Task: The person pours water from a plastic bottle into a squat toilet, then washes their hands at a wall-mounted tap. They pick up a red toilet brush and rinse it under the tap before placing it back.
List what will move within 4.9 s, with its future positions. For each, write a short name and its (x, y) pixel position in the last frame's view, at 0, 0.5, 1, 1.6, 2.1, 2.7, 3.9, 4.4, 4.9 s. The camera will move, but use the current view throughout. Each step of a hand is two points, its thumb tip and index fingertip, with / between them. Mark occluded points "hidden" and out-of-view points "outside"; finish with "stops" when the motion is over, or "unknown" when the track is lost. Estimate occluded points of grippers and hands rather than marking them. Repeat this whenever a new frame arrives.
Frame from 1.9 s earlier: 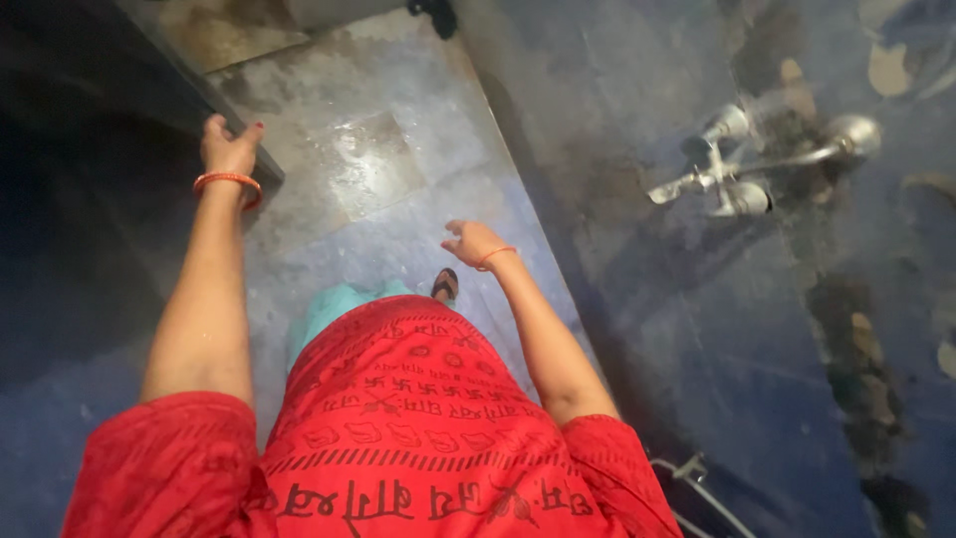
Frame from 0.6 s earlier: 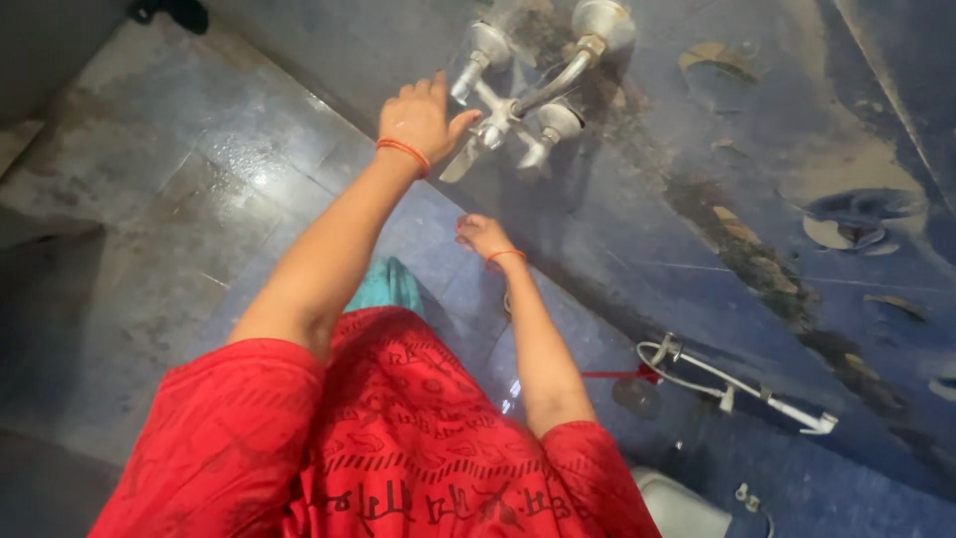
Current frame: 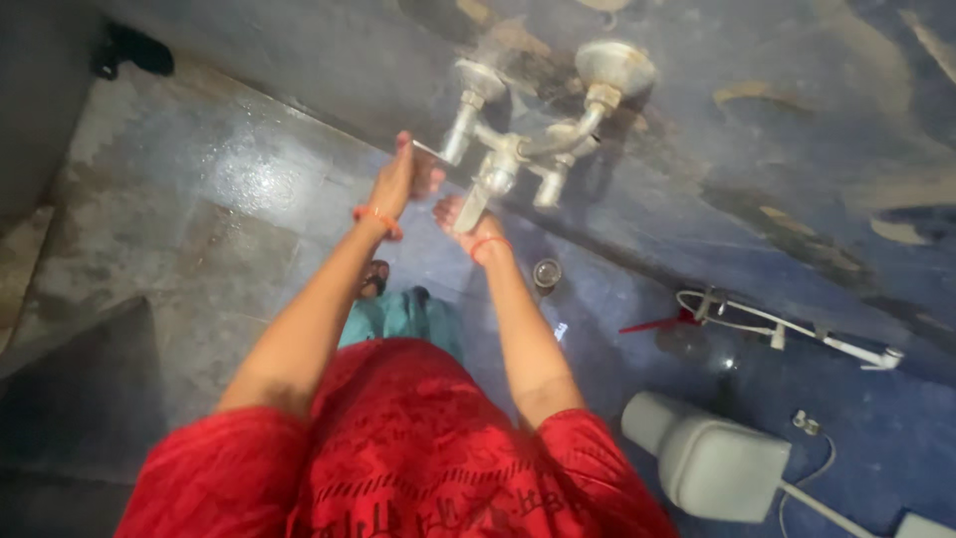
left hand: (401, 142)/(431, 162) (406, 160)/(442, 160) (440, 163)/(474, 178) (468, 183)/(478, 189) (419, 185)/(430, 193) (431, 198)/(433, 199) (424, 184)/(428, 180) (428, 192)/(430, 191) (456, 193)/(467, 198)
right hand: (464, 198)/(448, 198) (447, 159)/(440, 158) (458, 172)/(438, 165) (490, 265)/(481, 259) (450, 192)/(439, 194) (472, 194)/(457, 195) (463, 210)/(455, 201) (463, 209)/(458, 200) (489, 229)/(480, 217)

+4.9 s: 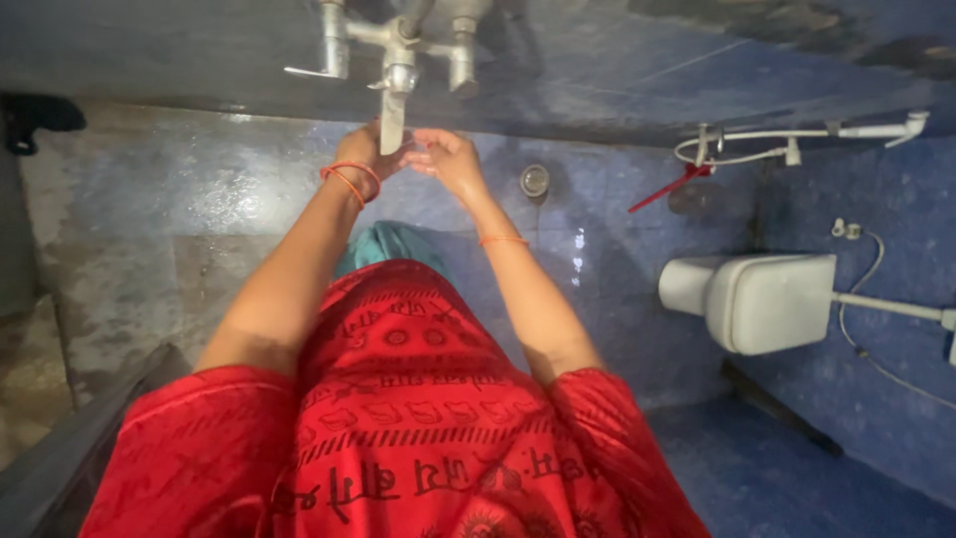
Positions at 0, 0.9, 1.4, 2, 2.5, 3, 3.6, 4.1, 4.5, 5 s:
metal tap lever handle: (312, 73) (312, 73) (312, 73) (312, 73) (312, 73) (312, 73) (312, 73) (312, 73) (309, 74) (333, 70)
left hand: (380, 119)/(396, 122) (360, 147)/(346, 126) (337, 152)/(330, 140) (386, 118)/(396, 120) (356, 153)/(355, 126) (401, 113)/(419, 125) (390, 98)/(410, 105) (354, 114)/(347, 91) (336, 83)/(315, 63) (331, 93)/(270, 35)
right hand: (431, 145)/(418, 137) (382, 115)/(370, 119) (362, 109)/(347, 109) (411, 134)/(394, 130) (439, 148)/(427, 143) (455, 179)/(445, 174) (443, 188)/(433, 186) (401, 130)/(378, 136) (439, 153)/(431, 149) (519, 223)/(509, 216)

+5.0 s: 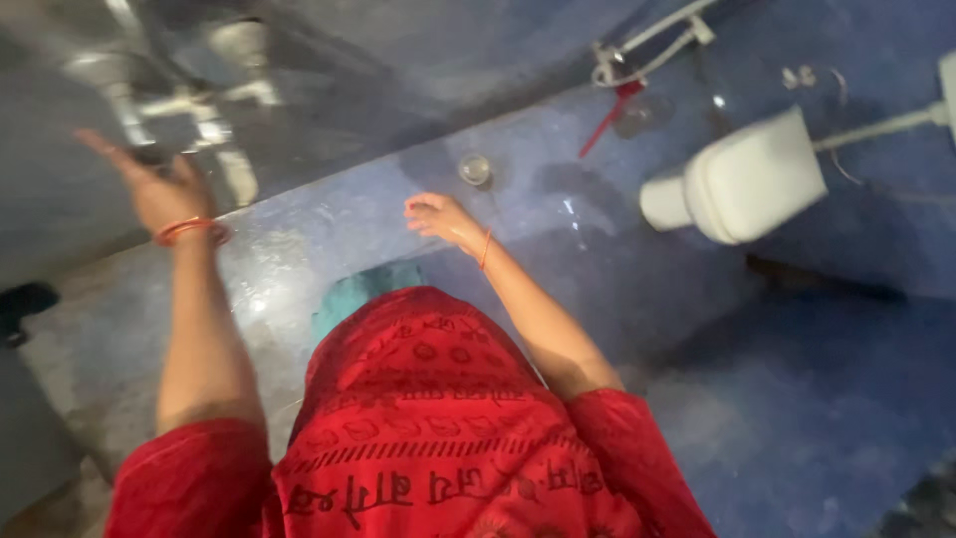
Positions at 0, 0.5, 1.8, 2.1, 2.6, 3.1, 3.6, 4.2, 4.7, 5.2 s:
red toilet brush: (606, 123) (606, 123) (606, 123) (606, 123) (606, 123) (606, 123) (606, 123) (612, 116) (611, 125) (659, 203)
left hand: (179, 168)/(81, 141) (367, 236)/(362, 227) (672, 226)/(659, 219) (654, 249)/(641, 243) (632, 229)/(619, 228) (628, 199)/(615, 200) (612, 193)/(602, 193) (599, 203)/(590, 203) (627, 190)/(620, 189) (649, 197)/(648, 197)
right hand: (415, 207)/(410, 206) (574, 251)/(565, 246) (783, 265)/(768, 262) (778, 252)/(758, 249) (733, 208)/(721, 208) (666, 186)/(663, 188) (614, 164)/(612, 154) (582, 149)/(585, 150) (620, 150)/(618, 150) (725, 190)/(717, 188)

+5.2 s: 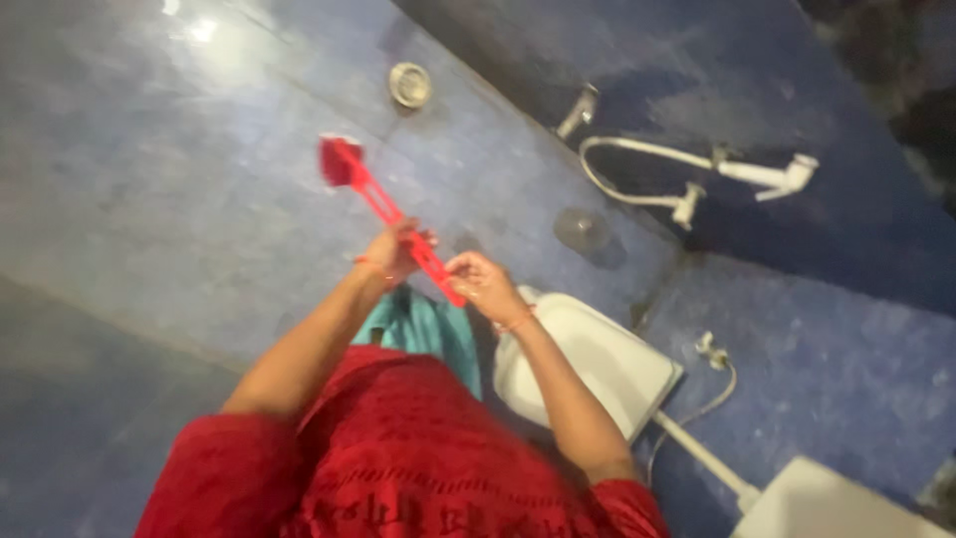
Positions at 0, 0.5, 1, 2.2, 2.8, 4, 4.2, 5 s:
red toilet brush: (388, 214) (343, 218) (410, 249) (421, 251) (342, 307) (310, 280) (299, 220) (338, 146)
left hand: (414, 219)/(420, 224) (419, 207)/(427, 213) (389, 272)/(395, 276) (238, 365)/(243, 353) (212, 367)/(220, 354) (141, 378)/(152, 364) (141, 374)/(151, 358) (133, 364)/(144, 351)
right hand: (451, 280)/(448, 268) (423, 286)/(422, 255) (486, 298)/(484, 265) (463, 303)/(464, 279) (399, 334)/(400, 323) (375, 320)/(378, 296) (375, 318)/(380, 281) (395, 258)/(406, 247)

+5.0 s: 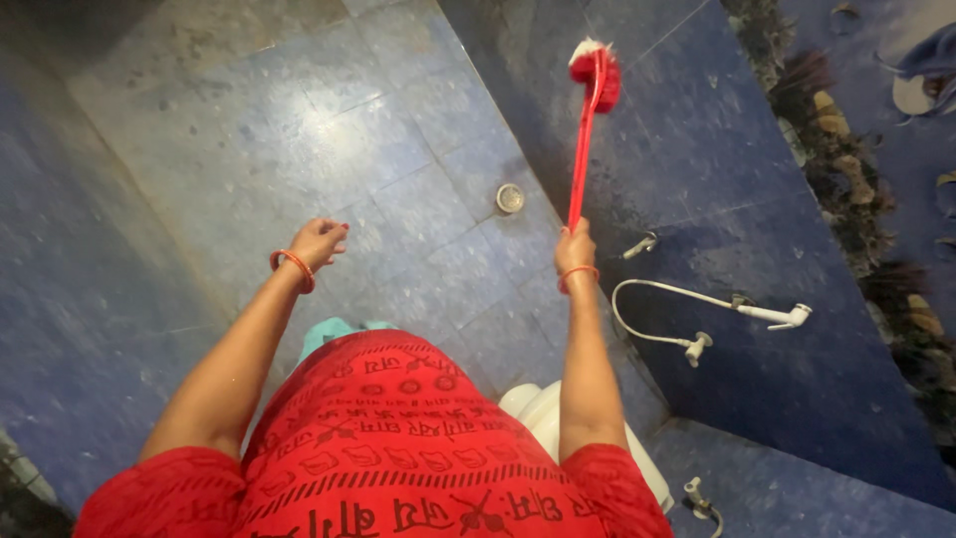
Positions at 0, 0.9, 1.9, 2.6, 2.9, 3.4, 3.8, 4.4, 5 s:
red toilet brush: (584, 146) (501, 206) (471, 168) (426, 75) (403, 3) outside outside outside outside
left hand: (345, 226)/(341, 229) (343, 229)/(342, 232) (431, 198)/(430, 201) (384, 111)/(387, 116) (344, 38)/(348, 47) outside outside outside outside
right hand: (561, 235)/(565, 236) (508, 230)/(503, 237) (482, 196)/(483, 202) (425, 95)/(424, 101) (396, 25)/(394, 34) outside outside outside outside

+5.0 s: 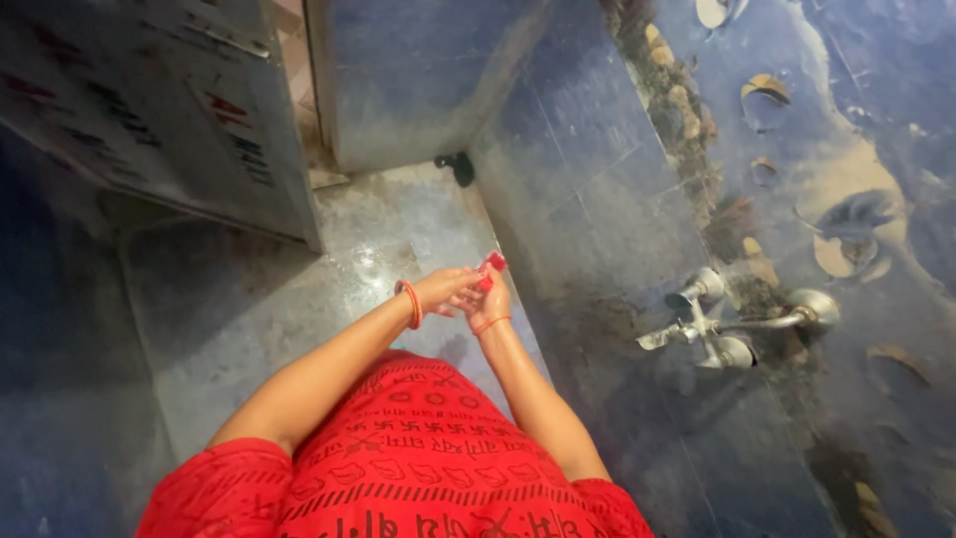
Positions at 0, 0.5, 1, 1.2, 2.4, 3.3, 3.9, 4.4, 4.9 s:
red toilet brush: (490, 271) (496, 283) (505, 308) (512, 311) (514, 335) (511, 344) (525, 332) (533, 324) (529, 321)
left hand: (480, 273)/(482, 285) (496, 298)/(496, 306) (503, 331)/(503, 335) (503, 348)/(505, 349) (480, 414)/(488, 398) (453, 419)/(457, 407) (452, 414)/(451, 405) stops
right hand: (491, 265)/(472, 269) (495, 281)/(484, 289) (496, 311)/(484, 318) (497, 323)/(485, 328) (496, 365)/(490, 370) (477, 362)/(479, 365) (485, 356)/(488, 358) (481, 356)/(484, 356) (479, 348)/(482, 351)

